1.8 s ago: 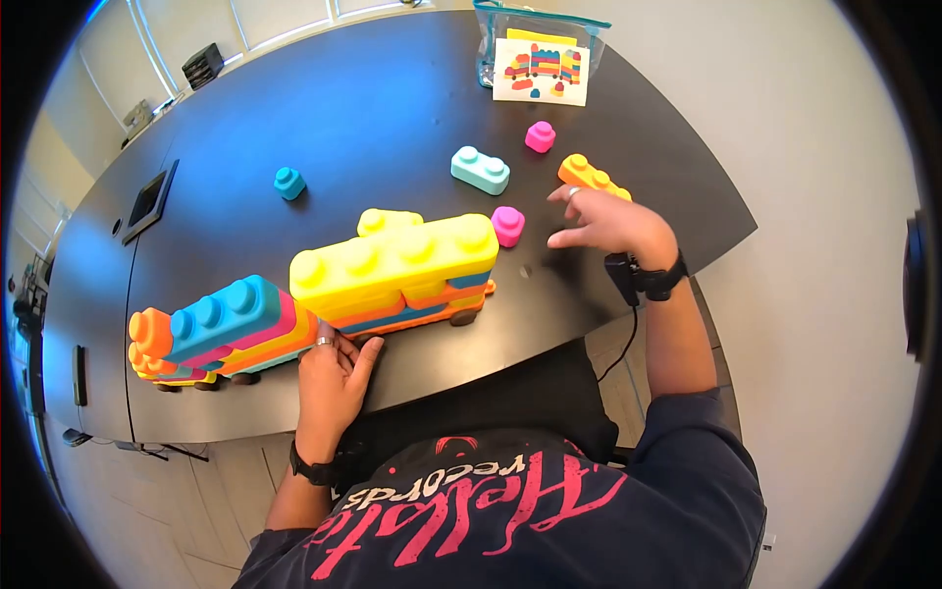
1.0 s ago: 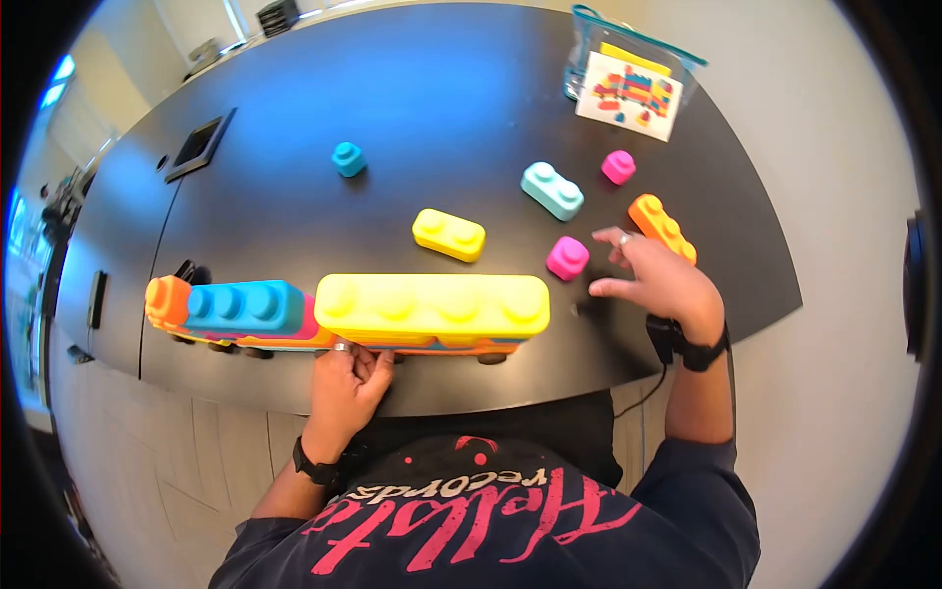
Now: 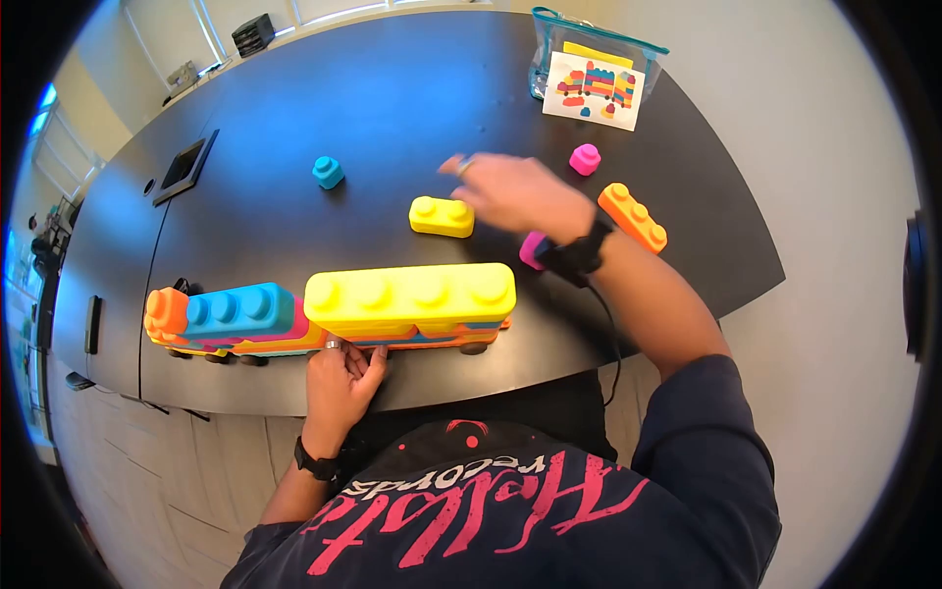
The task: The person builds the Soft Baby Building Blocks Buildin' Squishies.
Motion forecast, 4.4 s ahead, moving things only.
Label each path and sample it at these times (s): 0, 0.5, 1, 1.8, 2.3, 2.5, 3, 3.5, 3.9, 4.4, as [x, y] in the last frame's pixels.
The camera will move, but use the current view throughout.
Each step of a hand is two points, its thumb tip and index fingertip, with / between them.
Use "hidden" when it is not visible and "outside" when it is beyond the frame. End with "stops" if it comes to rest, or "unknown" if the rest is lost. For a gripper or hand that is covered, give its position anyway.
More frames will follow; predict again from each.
pale blue two-stud block: [521, 185] [518, 186] [427, 238] [397, 280] stops
pink one-stud block: [533, 250] [533, 250] [533, 250] [533, 250] [537, 247] [548, 211] [496, 270] [510, 259] [516, 249] [516, 249]
left hand: [383, 344]/[361, 345] [390, 349]/[361, 346] [392, 351]/[360, 337] [392, 347]/[362, 345] [392, 348]/[362, 341] [391, 349]/[361, 339] [392, 348]/[362, 344] [391, 353]/[333, 300] [363, 401]/[349, 363] [253, 388]/[245, 382]
right hand: [485, 172]/[475, 149] [524, 192]/[516, 152] [454, 261]/[371, 187] [483, 255]/[494, 144] [543, 262]/[534, 228] [550, 239]/[549, 187] [501, 301]/[490, 245] [512, 291]/[520, 211] [550, 332]/[558, 286] [535, 386]/[553, 290]

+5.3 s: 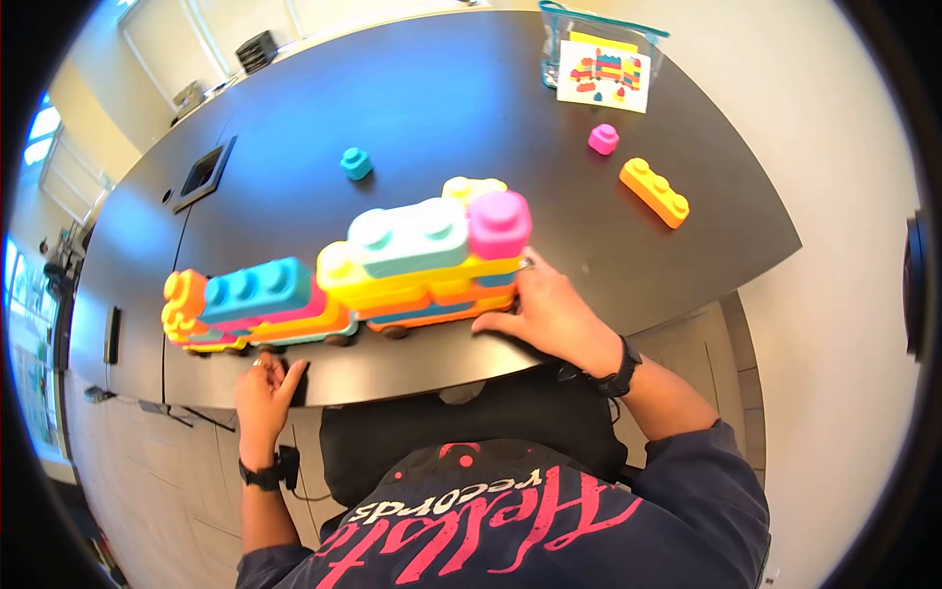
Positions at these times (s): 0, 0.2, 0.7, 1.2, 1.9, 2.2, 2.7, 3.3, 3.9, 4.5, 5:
pink one-stud block: [603, 140] [603, 140] [603, 140] [598, 140] [578, 192] [575, 192] [576, 194] [576, 193] [578, 191] [578, 191] [616, 191]
yellow two-stud block: [474, 188] [474, 188] [566, 203] [584, 220] [584, 220] [584, 220] [584, 220] [584, 220] [584, 220] [585, 221] [602, 216]
right hand: [479, 322]/[490, 260] [559, 285]/[541, 234] [568, 221]/[583, 211] [596, 141]/[597, 124] [586, 202]/[562, 181] [585, 200]/[560, 177] [584, 185]/[558, 170] [584, 196]/[563, 177] [587, 189]/[567, 174] [619, 215]/[592, 210] [609, 209]/[611, 192]

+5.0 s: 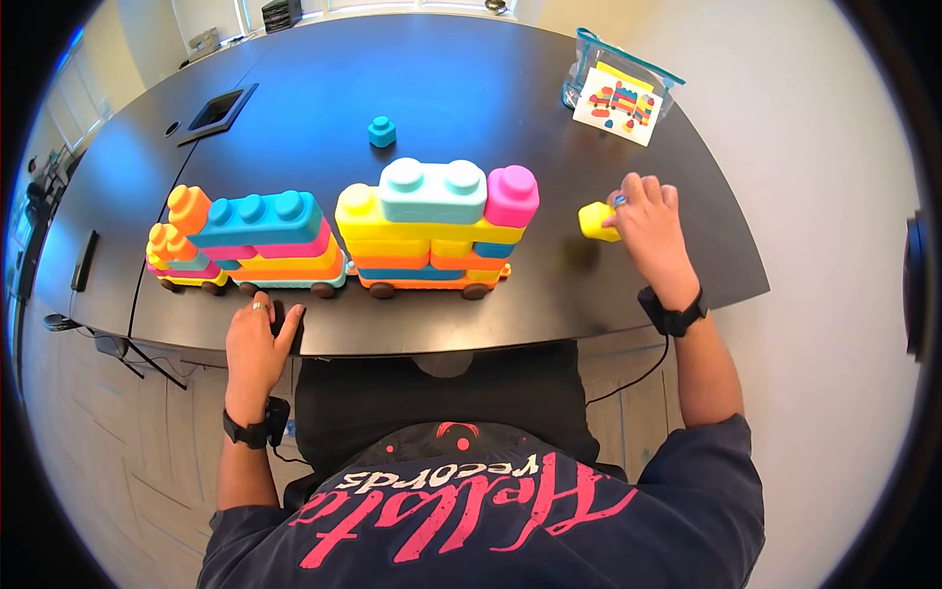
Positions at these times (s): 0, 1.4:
pink one-stud block: [618, 202] [644, 226]
yellow two-stud block: [601, 222] [623, 214]
teal one-stud block: [381, 131] [468, 140]
right hand: [608, 217]/[613, 202] [471, 152]/[475, 129]

